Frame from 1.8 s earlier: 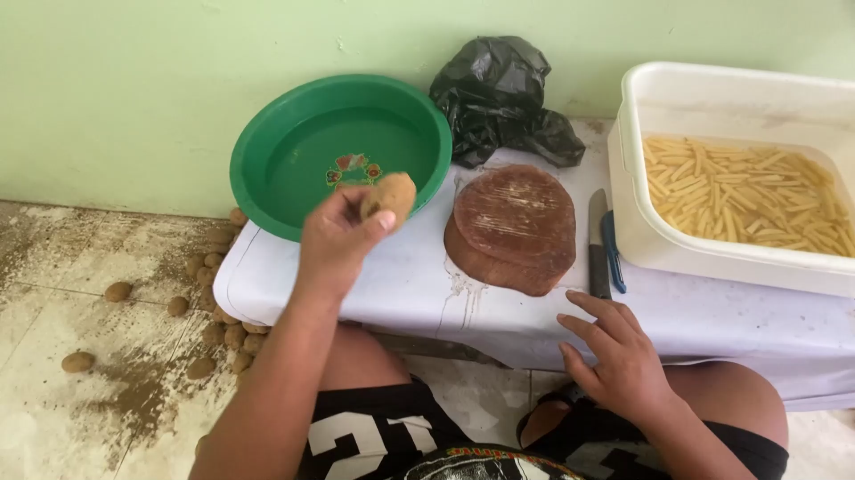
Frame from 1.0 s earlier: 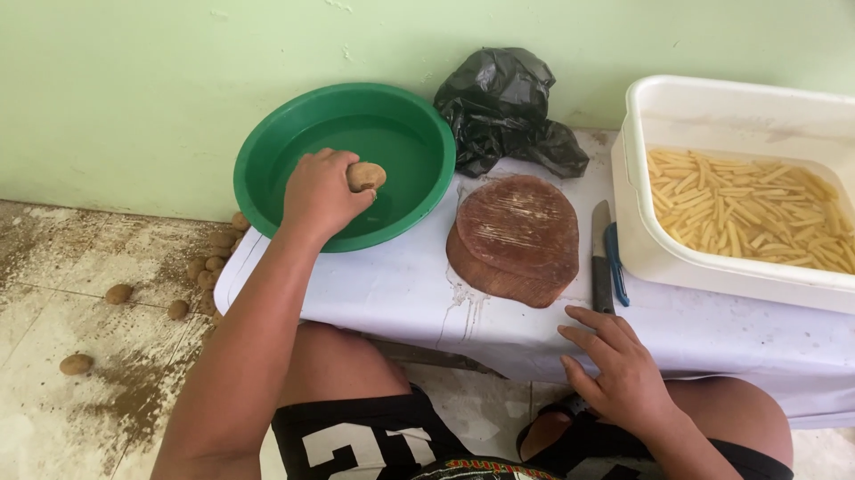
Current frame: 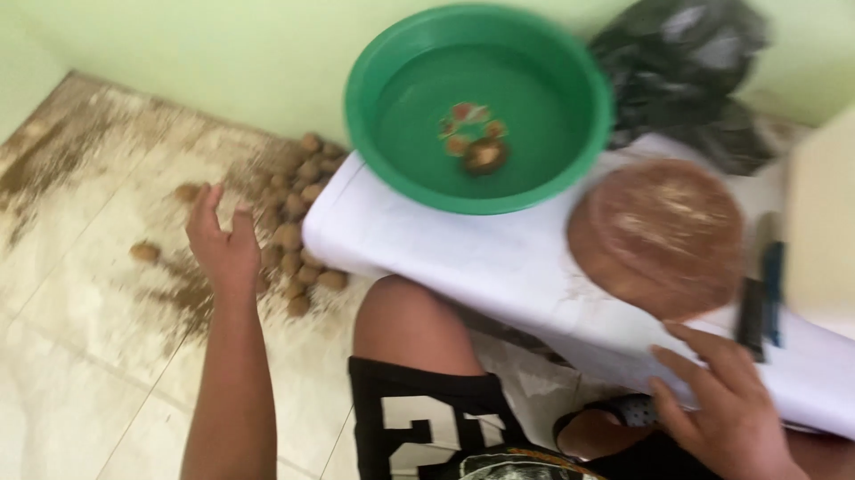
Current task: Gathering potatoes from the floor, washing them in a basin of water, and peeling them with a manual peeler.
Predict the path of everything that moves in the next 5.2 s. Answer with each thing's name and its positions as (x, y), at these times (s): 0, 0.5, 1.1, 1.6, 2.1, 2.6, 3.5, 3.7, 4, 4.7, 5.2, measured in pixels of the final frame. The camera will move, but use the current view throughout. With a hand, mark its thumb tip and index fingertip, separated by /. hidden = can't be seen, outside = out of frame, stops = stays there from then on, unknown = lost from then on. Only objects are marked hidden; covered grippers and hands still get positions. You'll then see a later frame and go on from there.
small brown potato: hidden hidden hidden (272, 279) (373, 186) (522, 189) (459, 155) (461, 159) (455, 153) (456, 163) (443, 167)
golden oval potato: hidden hidden hidden hidden (377, 131) (549, 138) (520, 143) (514, 146) (519, 144) (511, 144) (511, 148)
left hand: (239, 206)/(220, 185) (319, 309)/(287, 300) (315, 298)/(296, 274) (291, 277)/(267, 273) (393, 211)/(368, 115) (543, 228)/(574, 83) (450, 180)/(469, 133) (451, 184)/(464, 143) (457, 162)/(459, 153) (460, 175)/(465, 164) (454, 137)/(456, 143)
right hand: (656, 381)/(659, 349) (581, 288)/(576, 268) (385, 297)/(384, 293) (422, 297)/(420, 286) (496, 223)/(496, 186) (538, 163)/(553, 108) (528, 163)/(518, 126) (527, 167)/(513, 135) (527, 156)/(522, 145) (519, 158)/(515, 150) (519, 147)/(523, 142)

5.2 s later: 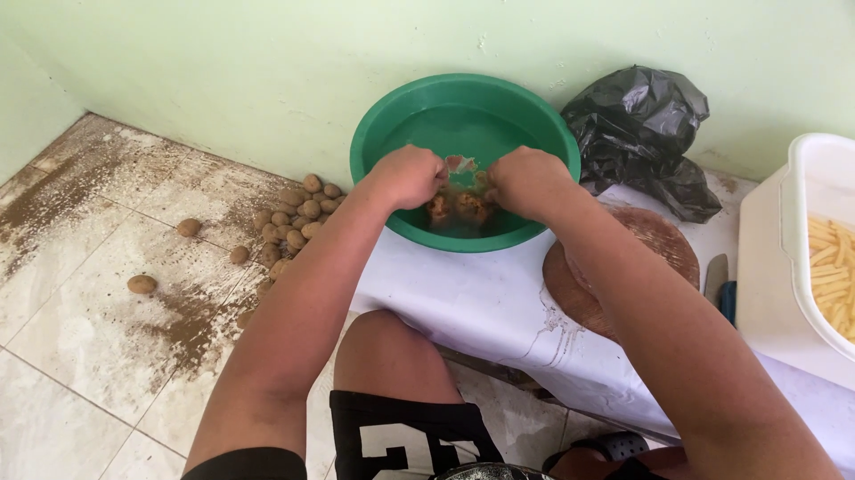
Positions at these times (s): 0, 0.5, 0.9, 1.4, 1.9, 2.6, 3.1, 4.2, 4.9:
golden oval potato: (490, 195) (500, 190) (508, 186) (519, 181) stops
large tan potato: (321, 309) (321, 309) (321, 309) (320, 308) (313, 272) (291, 154) (458, 163) (468, 186) (462, 200)
left hand: (439, 185)/(442, 189) (423, 185)/(427, 183) (263, 182)/(262, 168) (337, 312)/(306, 311) (330, 325)/(325, 333) (316, 179)/(277, 127) (450, 199)/(462, 156) (471, 188)/(471, 179) (476, 201)/(481, 189)
right hand: (496, 194)/(500, 191) (477, 200)/(479, 194) (472, 210)/(457, 190) (462, 208)/(459, 190) (456, 203)/(456, 184) (479, 233)/(483, 201) (487, 242)/(496, 205) (490, 238)/(500, 202) (489, 234)/(502, 200)

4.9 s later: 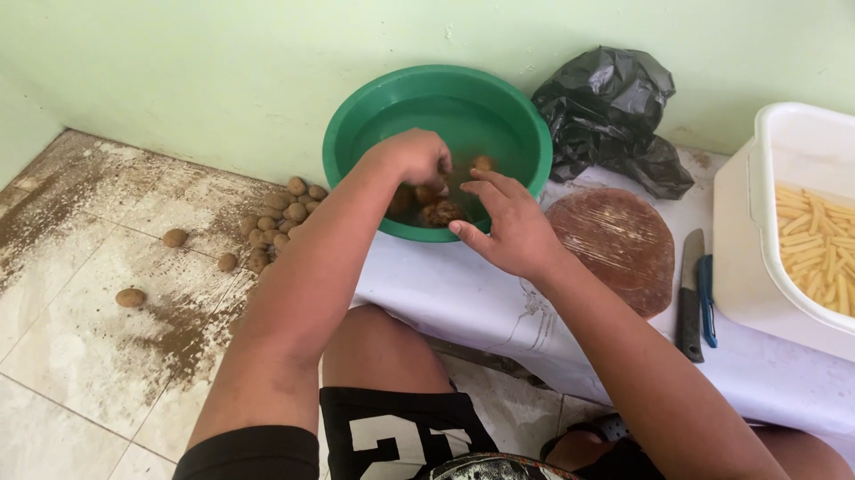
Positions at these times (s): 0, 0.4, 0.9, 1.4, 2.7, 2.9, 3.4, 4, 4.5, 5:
oblong tan potato: hidden hidden hidden hidden (394, 140) (415, 147) (414, 159) (444, 136) (423, 152) (410, 155)
left hand: (444, 191)/(449, 179) (432, 164)/(433, 165) (374, 138)/(392, 134) (284, 302)/(259, 286) (394, 161)/(389, 122) (414, 163)/(405, 145) (410, 188)/(415, 146) (451, 146)/(446, 120) (417, 166)/(413, 141) (414, 145)/(411, 149)
right hand: (451, 222)/(464, 188) (455, 222)/(467, 185) (470, 223)/(472, 184) unknown

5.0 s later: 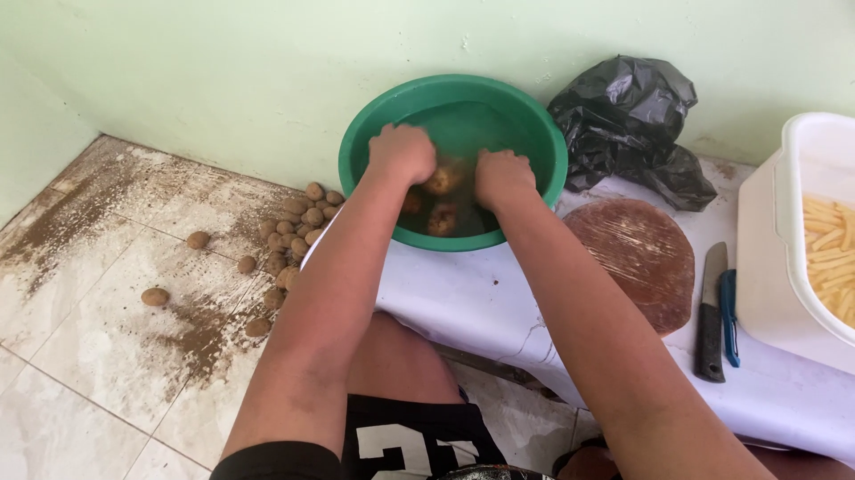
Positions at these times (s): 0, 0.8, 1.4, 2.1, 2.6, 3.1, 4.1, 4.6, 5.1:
golden oval potato: hidden hidden (475, 160) (472, 161) (470, 161) (472, 159) (476, 149) (475, 142) (469, 141)
oblong tan potato: (419, 157) (401, 159) stops
left hand: (423, 149)/(421, 152) (484, 173)/(483, 140) (472, 184)/(475, 155) (487, 155)/(471, 157) (475, 157)/(480, 146) (483, 135)/(487, 133) (489, 159)/(489, 145) (495, 150)/(499, 135) (474, 116)/(483, 124)
right hand: (480, 179)/(489, 167) (479, 134)/(483, 149) (490, 154)/(489, 158) (504, 145)/(497, 155) (487, 150)/(497, 153) (483, 139)/(475, 157) (489, 148)/(480, 139) (492, 122)/(489, 137) (493, 128)/(488, 135)

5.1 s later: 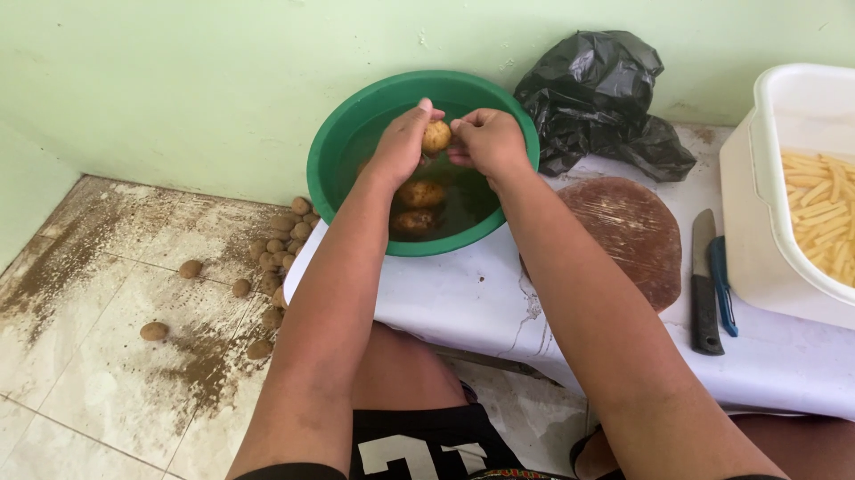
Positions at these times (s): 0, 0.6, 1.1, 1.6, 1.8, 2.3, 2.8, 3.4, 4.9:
golden oval potato: (436, 136) (437, 163) (434, 131) (436, 139) (431, 137) (443, 151) (447, 139) (445, 135) (438, 124)
left hand: (432, 110)/(444, 117) (440, 180)/(437, 159) (452, 137)/(449, 130) (448, 128)/(451, 124) (427, 101)/(445, 118) (437, 158)/(442, 148) (445, 136)/(449, 137) (435, 124)/(444, 122) (455, 150)/(439, 104)
right hand: (454, 120)/(451, 128) (468, 154)/(461, 157) (455, 109)/(443, 131) (466, 98)/(442, 122) (446, 108)/(439, 121) (452, 153)/(454, 149) (442, 141)/(443, 134) (441, 151)/(440, 125) (449, 123)/(444, 100)

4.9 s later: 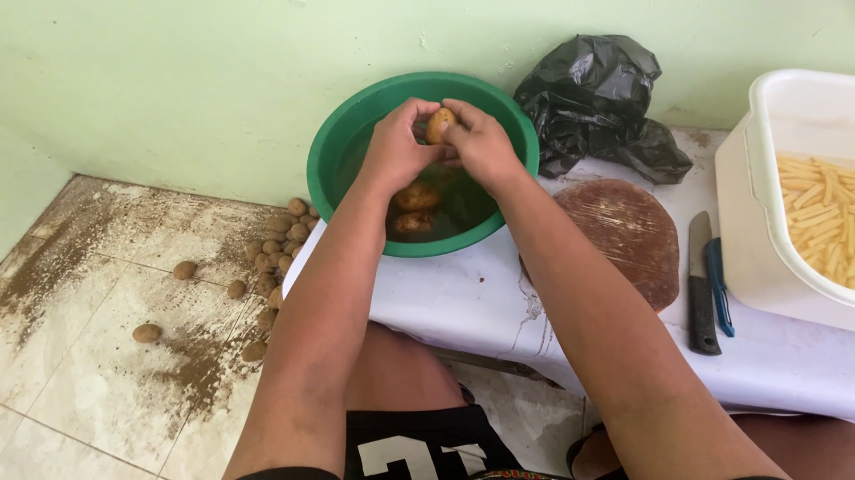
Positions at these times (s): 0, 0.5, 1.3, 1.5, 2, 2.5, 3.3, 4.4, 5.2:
golden oval potato: (440, 127) (437, 132) (439, 157) (439, 150) (434, 141) (435, 143) (437, 133) (446, 137) (444, 132)
left hand: (456, 153)/(440, 107) (458, 162)/(435, 116) (449, 177)/(442, 149) (452, 177)/(437, 138) (451, 171)/(431, 127) (451, 172)/(432, 127) (456, 153)/(444, 124) (443, 155)/(445, 114) (454, 155)/(445, 130)
right hand: (451, 126)/(445, 103) (449, 119)/(440, 106) (445, 157)/(450, 152) (451, 141)/(444, 137) (447, 142)/(443, 127) (447, 143)/(442, 128) (439, 132)/(442, 122) (450, 127)/(449, 125) (450, 127)/(454, 120)

